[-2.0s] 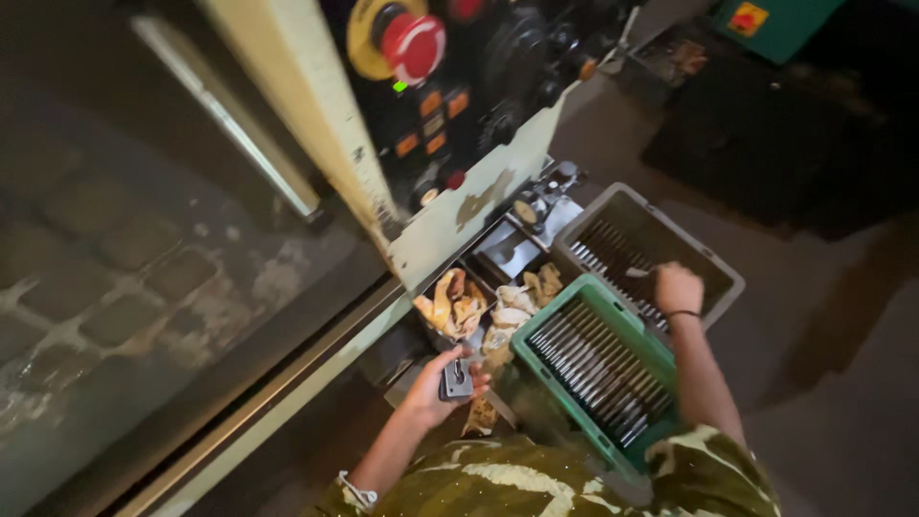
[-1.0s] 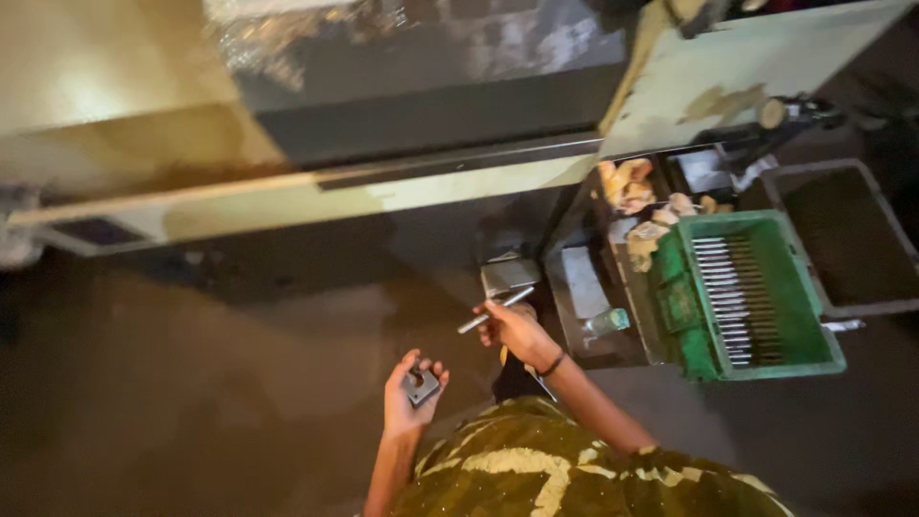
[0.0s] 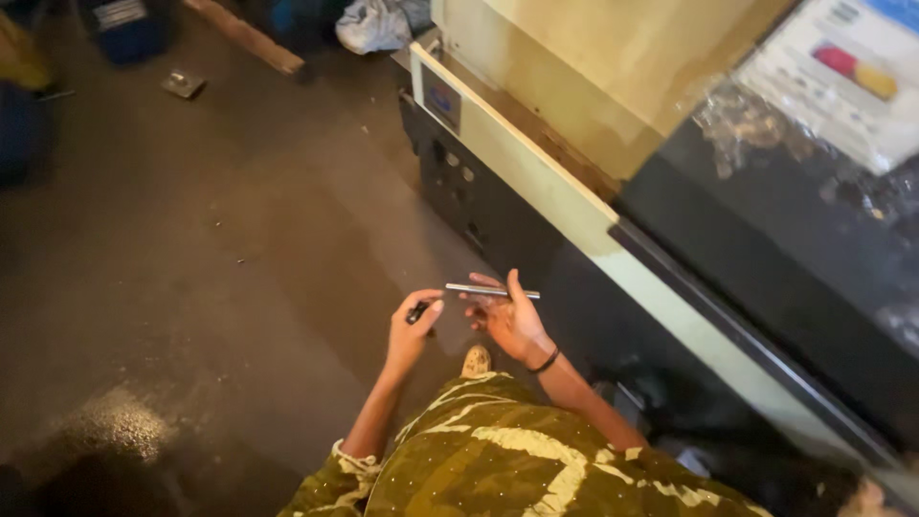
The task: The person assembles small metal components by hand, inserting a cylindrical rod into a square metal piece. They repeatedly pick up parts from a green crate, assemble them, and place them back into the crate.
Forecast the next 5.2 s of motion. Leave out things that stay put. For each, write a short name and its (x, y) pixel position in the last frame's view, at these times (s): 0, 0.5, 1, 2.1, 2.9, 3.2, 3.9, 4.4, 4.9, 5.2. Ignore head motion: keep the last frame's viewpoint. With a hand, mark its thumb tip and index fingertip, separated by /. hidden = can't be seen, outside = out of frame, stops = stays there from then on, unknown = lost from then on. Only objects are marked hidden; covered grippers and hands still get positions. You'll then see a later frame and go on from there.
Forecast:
square metal piece with a notch: (416, 312) (382, 253) (294, 185) (108, 131) (69, 4) outside outside outside outside (209, 43)
cylindrical metal rod: (492, 290) (433, 232) (317, 181) (142, 122) outside outside outside outside (201, 23) (212, 79)
left hand: (438, 307)/(439, 297) (401, 236)/(400, 234) (309, 170)/(307, 170) (123, 114)/(120, 116) outside outside outside outside outside/(191, 5) (193, 51)/(200, 63)
right hand: (516, 272)/(472, 278) (452, 210)/(416, 231) (349, 188)/(344, 176) (150, 119)/(150, 132) outside/(112, 14) outside outside outside (209, 47)/(223, 45) (222, 100)/(248, 99)

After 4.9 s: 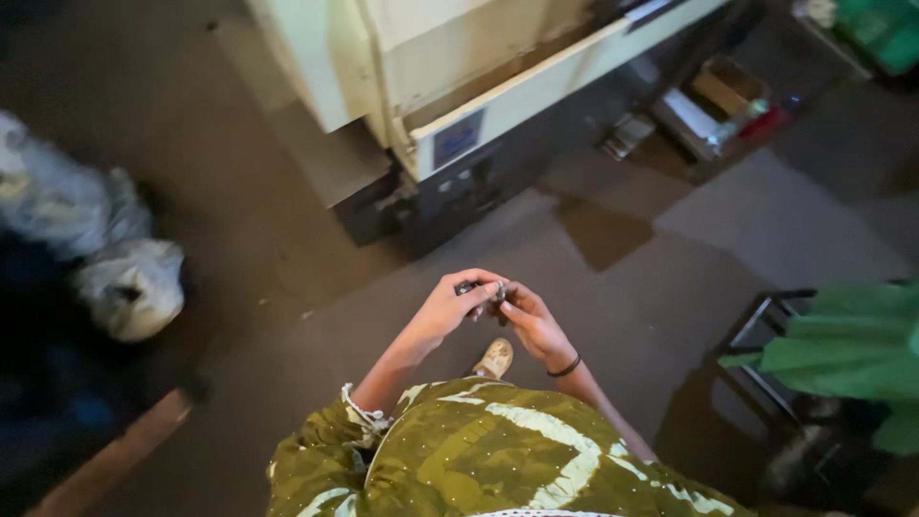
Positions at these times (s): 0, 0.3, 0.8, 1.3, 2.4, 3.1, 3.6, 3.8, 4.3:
square metal piece with a notch: (467, 290) (576, 258) (673, 252) (783, 176) (839, 51) outside outside hidden hidden
cylindrical metal rod: (500, 294) (589, 278) (676, 274) (804, 184) (871, 74) outside outside outside outside
left hand: (494, 288)/(504, 286) (603, 266)/(606, 267) (698, 266)/(694, 261) (807, 188)/(809, 184) (852, 28)/(851, 40) outside outside outside outside
right hand: (504, 304)/(495, 291) (589, 283)/(575, 262) (670, 287)/(653, 277) (777, 229)/(735, 228) (902, 77)/(888, 72) outside outside outside outside

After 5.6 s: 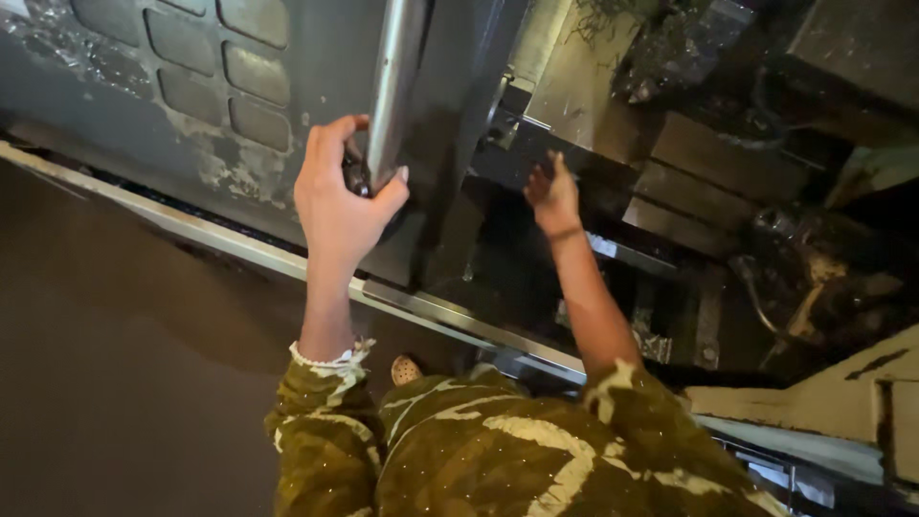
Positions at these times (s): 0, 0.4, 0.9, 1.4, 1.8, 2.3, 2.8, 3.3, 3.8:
cylindrical metal rod: (547, 169) (571, 158) (553, 171) (559, 181) (563, 156) (553, 177) (546, 180) (541, 181) (651, 270)
gray sliding machine door with bar handle: (215, 101) (223, 97) (223, 105) (223, 107) (227, 107) (229, 110) (222, 102) (219, 96) (238, 76)
left hand: (402, 171)/(365, 125) (402, 176)/(371, 132) (404, 180)/(376, 135) (404, 180)/(376, 134) (405, 180)/(378, 133) (404, 180)/(378, 134) (404, 180)/(379, 136) (407, 185)/(390, 147) (385, 193)/(391, 155)
right hand: (561, 154)/(548, 151) (593, 134)/(580, 131) (594, 138)/(561, 136) (593, 146)/(567, 143) (584, 130)/(557, 131) (562, 137)/(561, 137) (546, 147)/(553, 132) (543, 148)/(553, 132) (636, 256)/(632, 251)

